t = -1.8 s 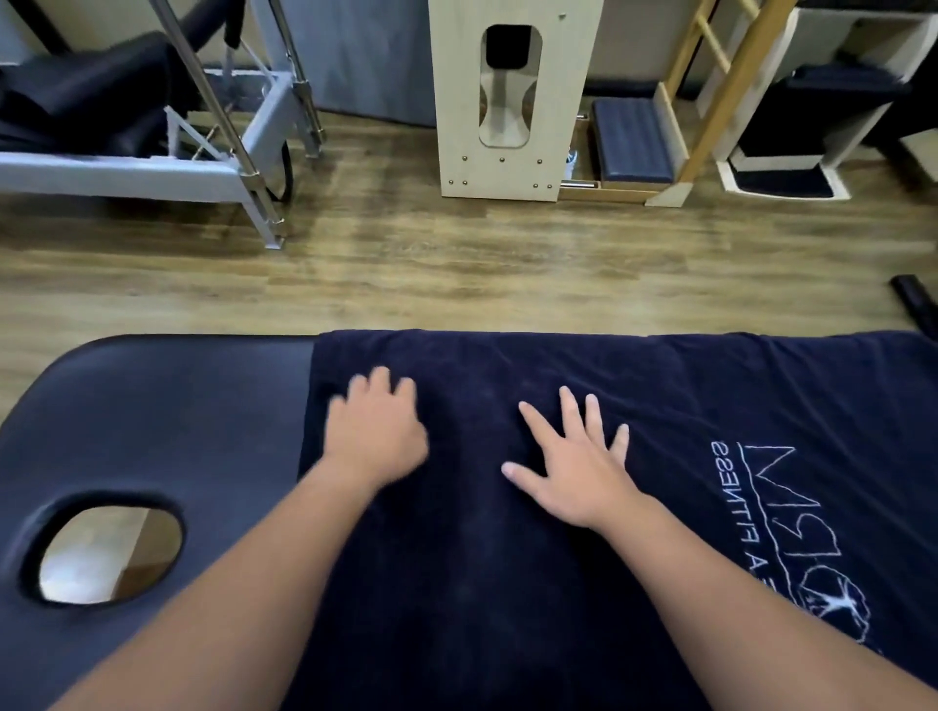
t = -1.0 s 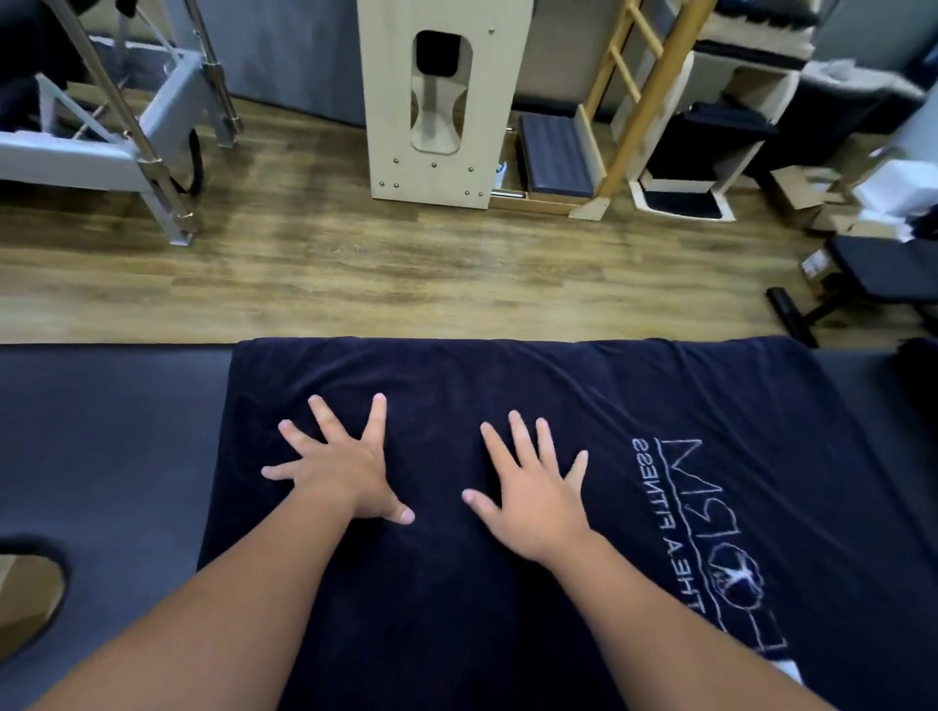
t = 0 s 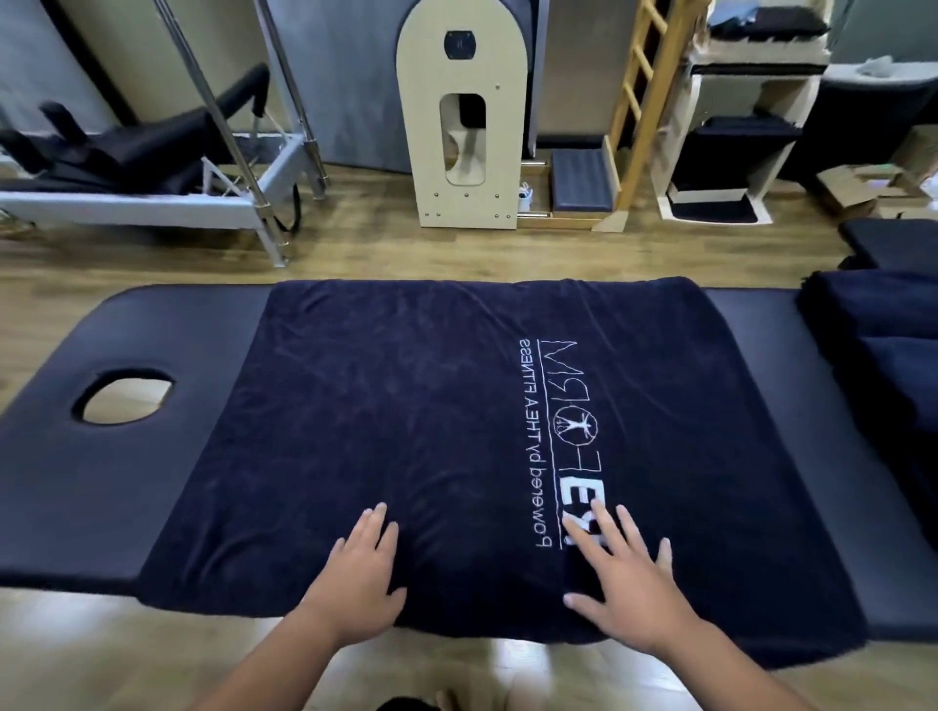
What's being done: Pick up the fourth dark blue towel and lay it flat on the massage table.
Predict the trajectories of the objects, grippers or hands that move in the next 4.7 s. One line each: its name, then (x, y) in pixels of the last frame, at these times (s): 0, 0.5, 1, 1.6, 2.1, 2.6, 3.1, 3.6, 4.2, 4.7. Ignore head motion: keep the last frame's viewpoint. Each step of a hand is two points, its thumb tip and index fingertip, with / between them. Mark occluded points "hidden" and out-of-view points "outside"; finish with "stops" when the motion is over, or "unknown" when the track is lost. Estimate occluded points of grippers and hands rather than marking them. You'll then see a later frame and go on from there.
dark blue towel: (491, 432) (483, 438) (463, 449) (485, 347) (490, 353) (484, 363) (475, 431) (471, 448) (475, 422) (500, 420)
left hand: (407, 583)/(394, 517) (351, 605)/(367, 601) (353, 513)/(354, 519) (376, 296)/(375, 287) (397, 391)/(408, 381) (390, 419)/(401, 417) (367, 515)/(378, 514) (329, 476)/(342, 470) (382, 364)/(355, 332) (476, 375)/(455, 323)
right hand: (564, 595)/(568, 513) (619, 596)/(605, 574) (661, 569)/(635, 546) (621, 302)/(611, 284) (576, 421)/(566, 380) (586, 426)/(564, 410) (600, 532)/(569, 493) (665, 502)/(653, 498) (668, 370)/(659, 368) (575, 358)/(588, 339)

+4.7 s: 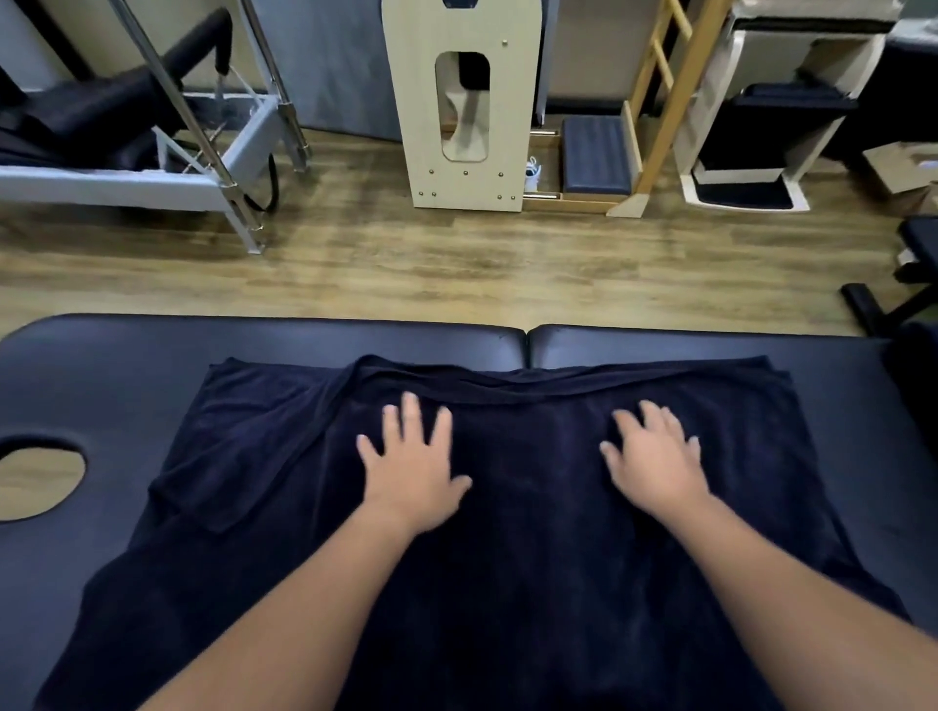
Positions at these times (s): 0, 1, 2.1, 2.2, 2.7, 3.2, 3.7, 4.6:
dark blue towel: (506, 535) (534, 511) (571, 513) (571, 518) (602, 528) (634, 546) (541, 535) (501, 545)
left hand: (475, 474)/(447, 399) (694, 534)/(681, 426) (695, 534)/(685, 410) (695, 533)/(683, 410) (768, 513)/(802, 452) (810, 488)/(803, 399) (711, 561)/(698, 483) (406, 558)/(336, 470)
right hand: (605, 445)/(620, 413) (775, 480)/(790, 470) (766, 516)/(781, 480) (798, 569)/(817, 531) outside outside/(908, 649) (778, 653)/(800, 577) (449, 467)/(456, 413)

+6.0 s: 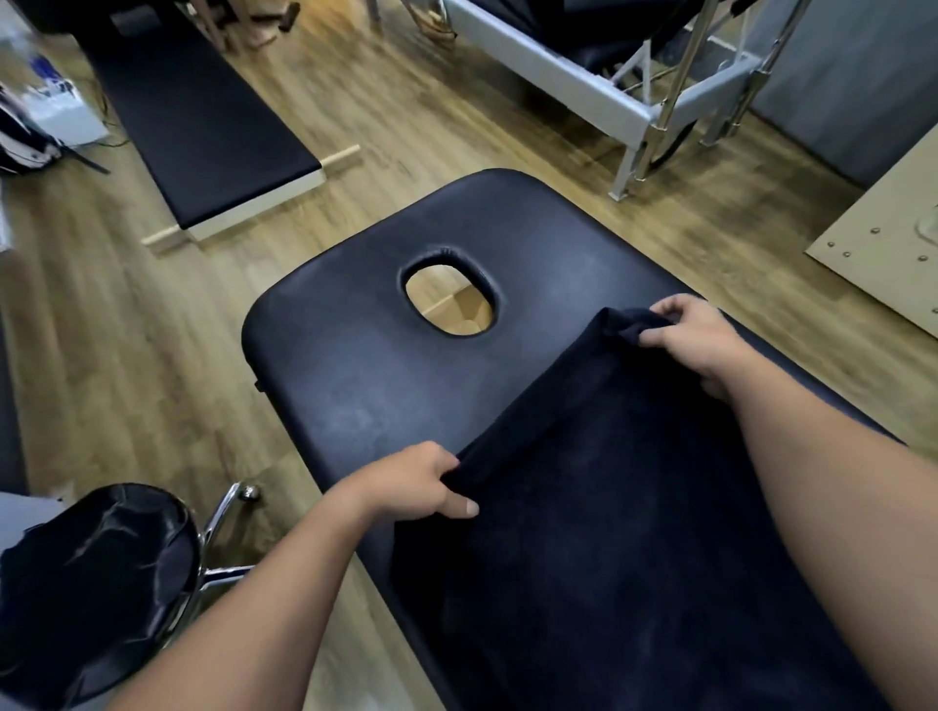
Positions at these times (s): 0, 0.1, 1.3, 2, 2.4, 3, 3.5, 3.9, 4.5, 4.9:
dark blue towel: (660, 572) (653, 563) (655, 550) (705, 624) outside outside outside outside outside outside
left hand: (471, 510)/(470, 506) (456, 509)/(455, 503) (526, 562)/(522, 435) (511, 515)/(505, 498) outside outside unknown
right hand: (637, 338)/(644, 324) (654, 319)/(655, 309) (626, 347)/(621, 315) (691, 369)/(674, 374) outside/(929, 519) outside outside outside outside outside

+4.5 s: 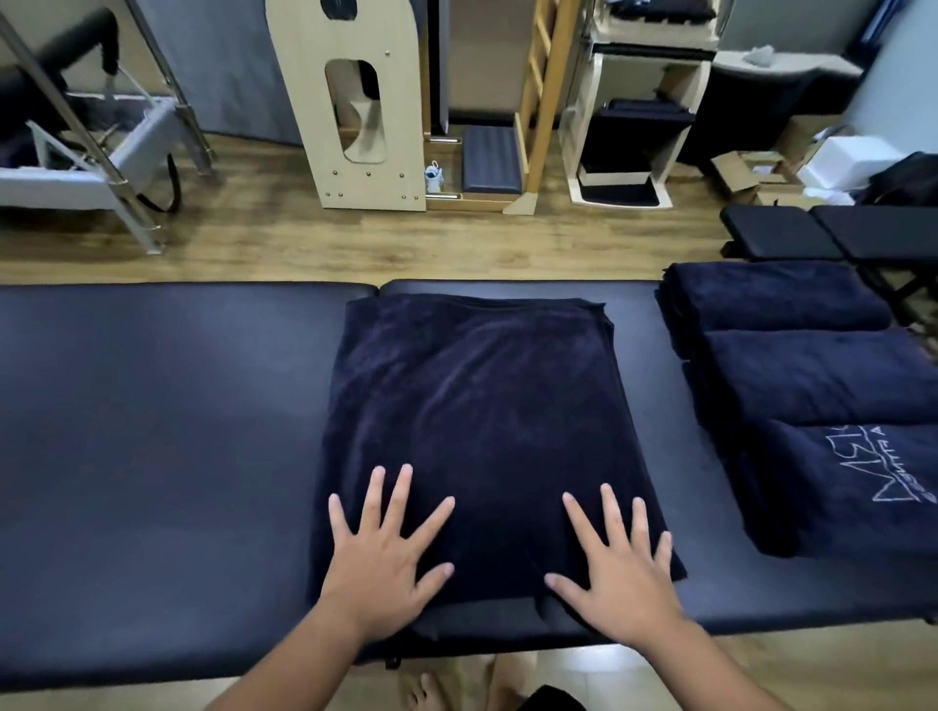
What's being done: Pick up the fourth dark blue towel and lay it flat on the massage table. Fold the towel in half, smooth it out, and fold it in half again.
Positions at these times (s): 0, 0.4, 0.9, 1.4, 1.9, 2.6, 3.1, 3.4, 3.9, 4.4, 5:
dark blue towel: (484, 432) (486, 429) (483, 414) (487, 417) (481, 430) (477, 437) (477, 433) (475, 403) (477, 337) (477, 338) (482, 343)
left hand: (446, 570)/(442, 508) (429, 489)/(414, 418) (450, 368)/(431, 319) (454, 355)/(429, 302) (422, 458)/(409, 413) (306, 639)/(360, 544) (335, 554)/(348, 521) (337, 431)/(339, 401) (359, 256)/(355, 260) (447, 329)/(430, 293) (412, 320)/(385, 298)
right hand: (547, 572)/(573, 492) (531, 502)/(554, 475) (497, 378)/(520, 329) (506, 348)/(540, 296) (509, 457)/(534, 398) (618, 583)/(580, 513) (638, 577)/(611, 529) (632, 457)/(624, 433) (581, 290)/(575, 273) (493, 317)/(506, 282) (537, 328)/(581, 298)

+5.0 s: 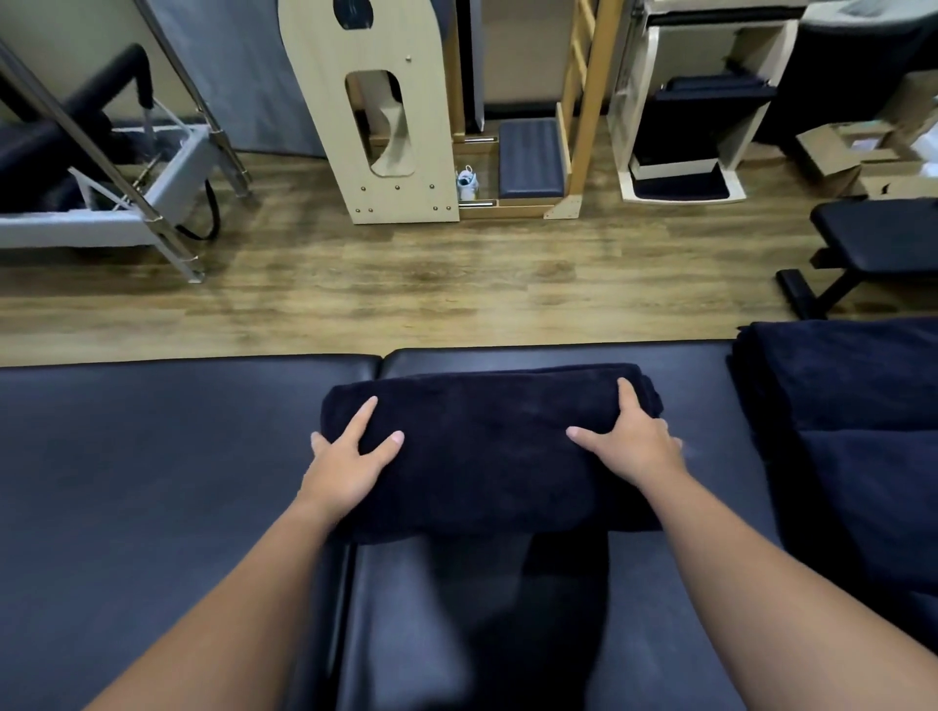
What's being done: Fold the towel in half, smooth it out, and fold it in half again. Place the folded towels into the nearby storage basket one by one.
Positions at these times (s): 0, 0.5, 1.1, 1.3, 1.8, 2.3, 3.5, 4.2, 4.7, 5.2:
dark blue towel: (494, 452) (489, 498) (491, 707) outside outside outside outside outside outside outside
left hand: (402, 432)/(374, 396) (399, 494)/(371, 438) (385, 656)/(388, 559) (394, 701)/(409, 596) outside outside outside outside outside outside
right hand: (565, 428)/(625, 380) (590, 484)/(641, 422) outside outside outside outside unknown

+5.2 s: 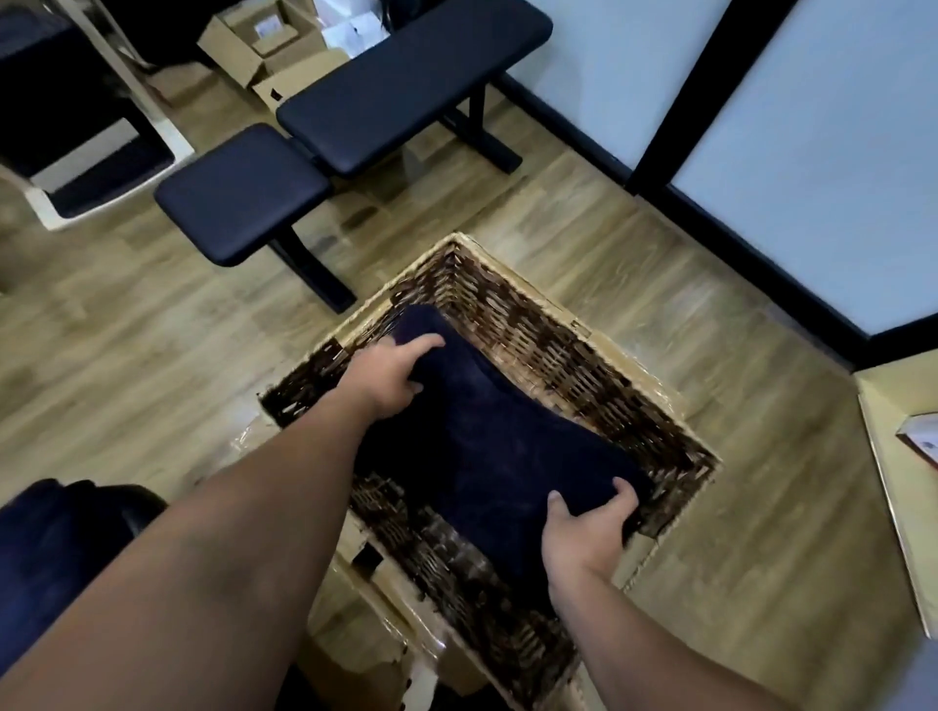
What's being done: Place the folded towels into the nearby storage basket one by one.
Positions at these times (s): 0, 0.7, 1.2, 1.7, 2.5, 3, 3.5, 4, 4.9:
folded dark blue towel with white logo: outside outside outside outside outside outside outside outside (469, 467)
left hand: (417, 387)/(437, 337) (443, 457)/(456, 364) (454, 441)/(430, 384) (435, 551)/(414, 543) outside outside outside outside (382, 523)/(334, 485)
right hand: (557, 497)/(619, 484) (527, 548)/(564, 456) (504, 537)/(545, 466) (509, 575)/(520, 522) outside outside outside outside/(414, 662) (545, 381)/(547, 362)

